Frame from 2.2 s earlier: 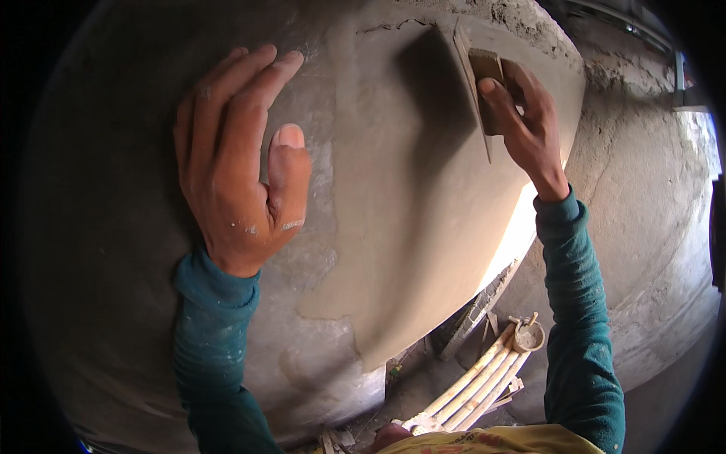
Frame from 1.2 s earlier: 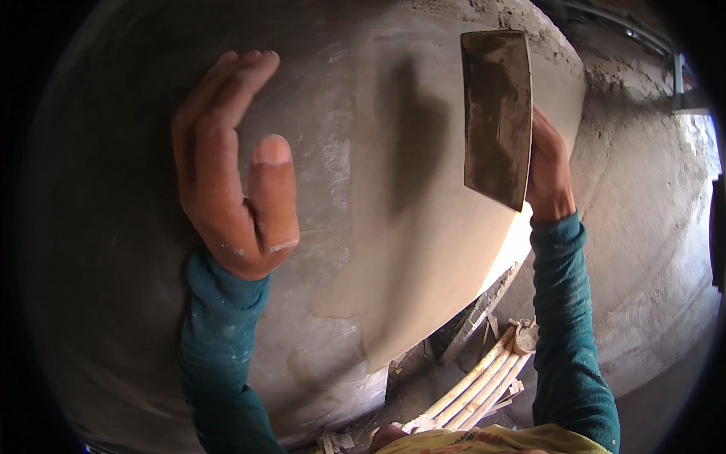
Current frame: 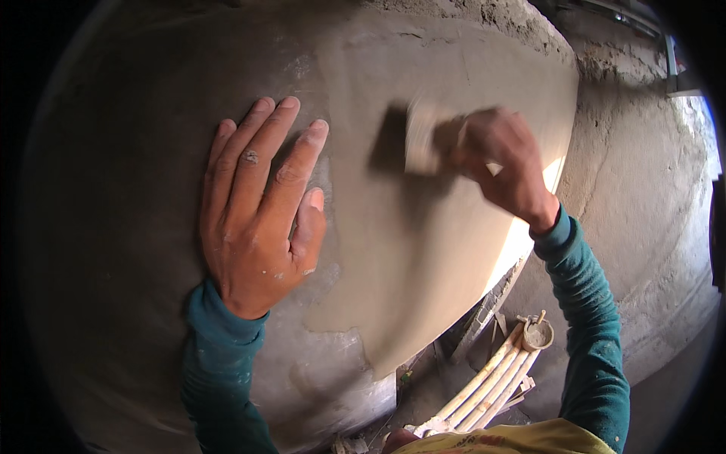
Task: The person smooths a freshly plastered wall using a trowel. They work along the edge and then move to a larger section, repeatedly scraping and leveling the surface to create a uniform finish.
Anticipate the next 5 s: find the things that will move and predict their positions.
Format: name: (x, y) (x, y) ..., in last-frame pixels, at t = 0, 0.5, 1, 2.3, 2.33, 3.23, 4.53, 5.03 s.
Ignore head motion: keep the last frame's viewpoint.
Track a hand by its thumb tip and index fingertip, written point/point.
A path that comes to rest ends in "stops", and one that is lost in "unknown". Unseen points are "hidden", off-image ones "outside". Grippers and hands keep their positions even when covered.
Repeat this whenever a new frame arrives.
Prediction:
rectangular steel trowel with wooden handle: (440, 140) (444, 76) (479, 72) (433, 91) (428, 90) (486, 88) (516, 96) (416, 90)
left hand: (296, 194)/(316, 131) (299, 189)/(327, 120) unknown
right hand: (462, 146)/(459, 122) (444, 60)/(468, 62) (474, 46)/(495, 49) (437, 67)/(456, 73) (438, 60)/(458, 65) (486, 63)/(496, 75) (522, 80)/(520, 82) (419, 79)/(432, 73)

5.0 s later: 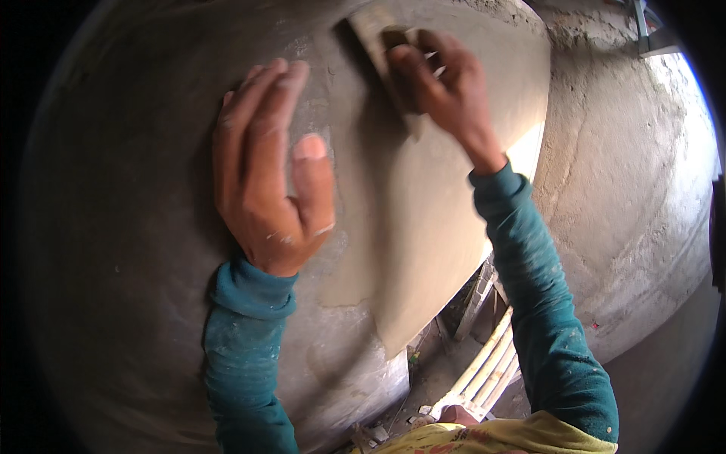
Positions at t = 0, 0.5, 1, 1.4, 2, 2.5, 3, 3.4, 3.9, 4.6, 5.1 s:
rectangular steel trowel with wooden handle: (394, 66) (507, 103) (508, 83) (509, 52) (421, 192) (513, 81) (499, 53) (390, 133) (455, 82) (481, 95) (413, 91)
left hand: (305, 135)/(299, 78) (291, 144)/(278, 87) (323, 161)/(329, 112) (324, 153)/(335, 110) (322, 156)/(338, 118) (320, 159)/(335, 127) (329, 153)/(338, 124) (320, 155)/(326, 110) (324, 153)/(330, 113) (322, 152)/(331, 115) (328, 136)/(328, 107)
right hand: (396, 54)/(407, 48) (517, 83)/(506, 86) (517, 68)/(506, 67) (511, 37)/(503, 35) (438, 184)/(434, 159) (521, 72)/(507, 77) (504, 41)/(494, 40) (404, 144)/(405, 119) (473, 89)/(464, 62) (482, 101)/(483, 86) (429, 98)/(436, 81)

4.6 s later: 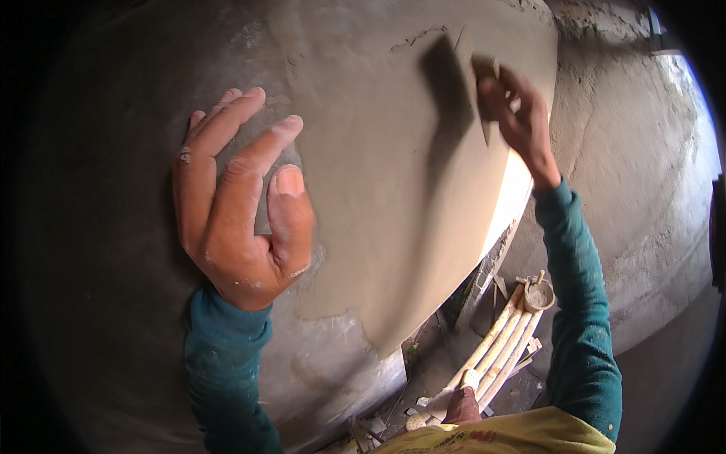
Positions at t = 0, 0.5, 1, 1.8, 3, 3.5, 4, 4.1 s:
rectangular steel trowel with wooden handle: (479, 86) (396, 84) (477, 98) (393, 21) (469, 11) (409, 32) (389, 51) (384, 48)
left hand: (278, 169)/(287, 124) (273, 156)/(277, 117) (254, 178)/(250, 115) (264, 177)/(266, 108) unknown
right hand: (480, 94)/(481, 76) (414, 92)/(424, 72) (501, 89)/(465, 72) (429, 28)/outside outside (408, 10)/(435, 9) (392, 28)/(418, 37) (386, 24)/(414, 35)

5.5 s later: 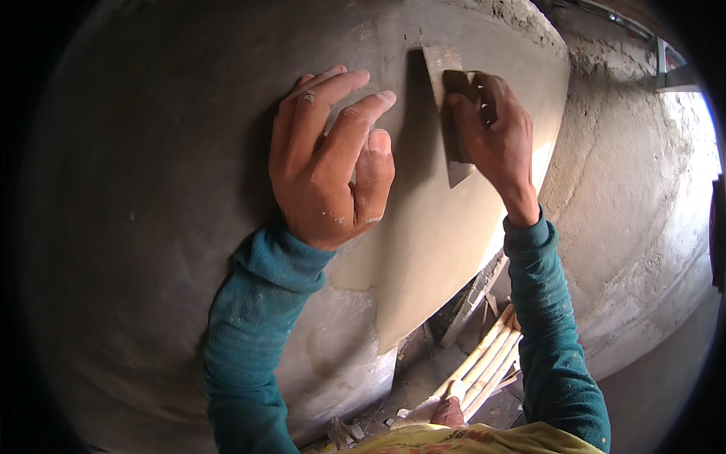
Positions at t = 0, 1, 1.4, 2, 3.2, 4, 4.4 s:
rectangular steel trowel with wooden handle: (454, 113) (538, 214) (474, 275) (474, 241) (433, 324) (440, 311) (391, 346)
left hand: (372, 135)/(384, 99) (374, 112)/(373, 69) (411, 167)/(398, 133) (422, 203)/(401, 164) (427, 292)/(421, 278) (414, 314)/(409, 299) (416, 314)/(406, 297)
right hand: (458, 97)/(471, 80) (542, 215)/(533, 204) (481, 274)/(477, 266) (472, 243)/(476, 236) (440, 327)/(440, 318) (439, 314)/(440, 307) (393, 353)/(391, 342)

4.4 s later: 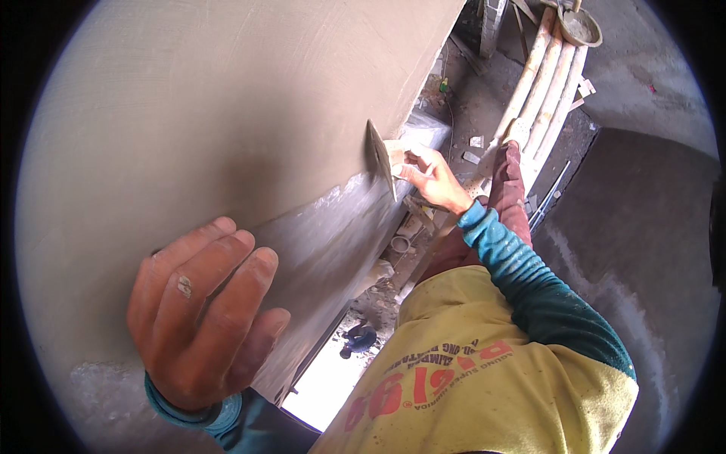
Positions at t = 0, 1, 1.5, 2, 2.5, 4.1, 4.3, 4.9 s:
rectangular steel trowel with wooden handle: (387, 158) (400, 129) (431, 94) (420, 75) (376, 195) (399, 166) (404, 150) (437, 52)
left hand: (287, 314)/(257, 258) (277, 305)/(265, 253) (287, 291)/(269, 235) (280, 292)/(273, 242) (289, 294)/(274, 242) (299, 298)/(268, 243) (300, 305)/(269, 247) (312, 289)/(282, 233)
right hand: (395, 170)/(386, 150) (400, 133)/(400, 125) (443, 96)/(440, 81) (426, 82)/(425, 61) (392, 198)/(381, 179) (404, 166)/(398, 163) (409, 146)/(401, 143) (466, 38)/(457, 38)

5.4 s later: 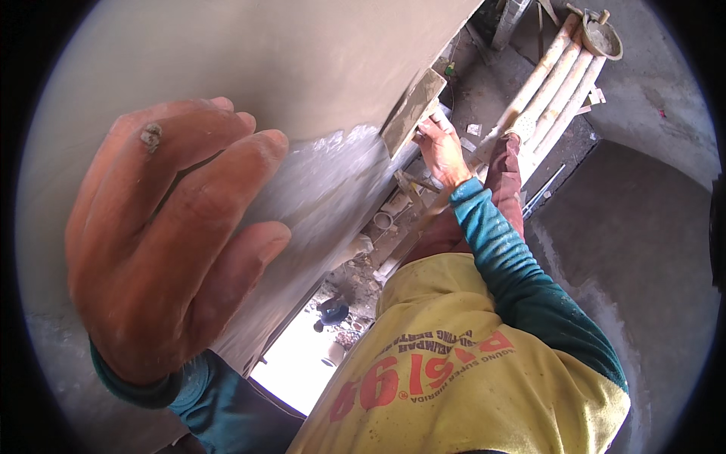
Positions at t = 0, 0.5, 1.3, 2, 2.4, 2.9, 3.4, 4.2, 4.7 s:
rectangular steel trowel with wooden handle: (413, 111) (400, 102) (411, 117) (384, 112) (369, 112) (371, 113) (85, 244) outside outside
left hand: (278, 234)/(253, 150) (251, 227)/(232, 149) (78, 223)/(66, 151) (112, 333)/(71, 313) (105, 284)/(70, 276) (106, 291)/(71, 261) (135, 414)/(58, 281) (123, 262)/(95, 248) (126, 277)/(99, 255)
right hand: (420, 118)/(417, 99) (401, 109)/(398, 94) (415, 129)/(406, 113) (386, 121)/(383, 105) (373, 134)/(371, 119) (374, 119)/(369, 104) unknown

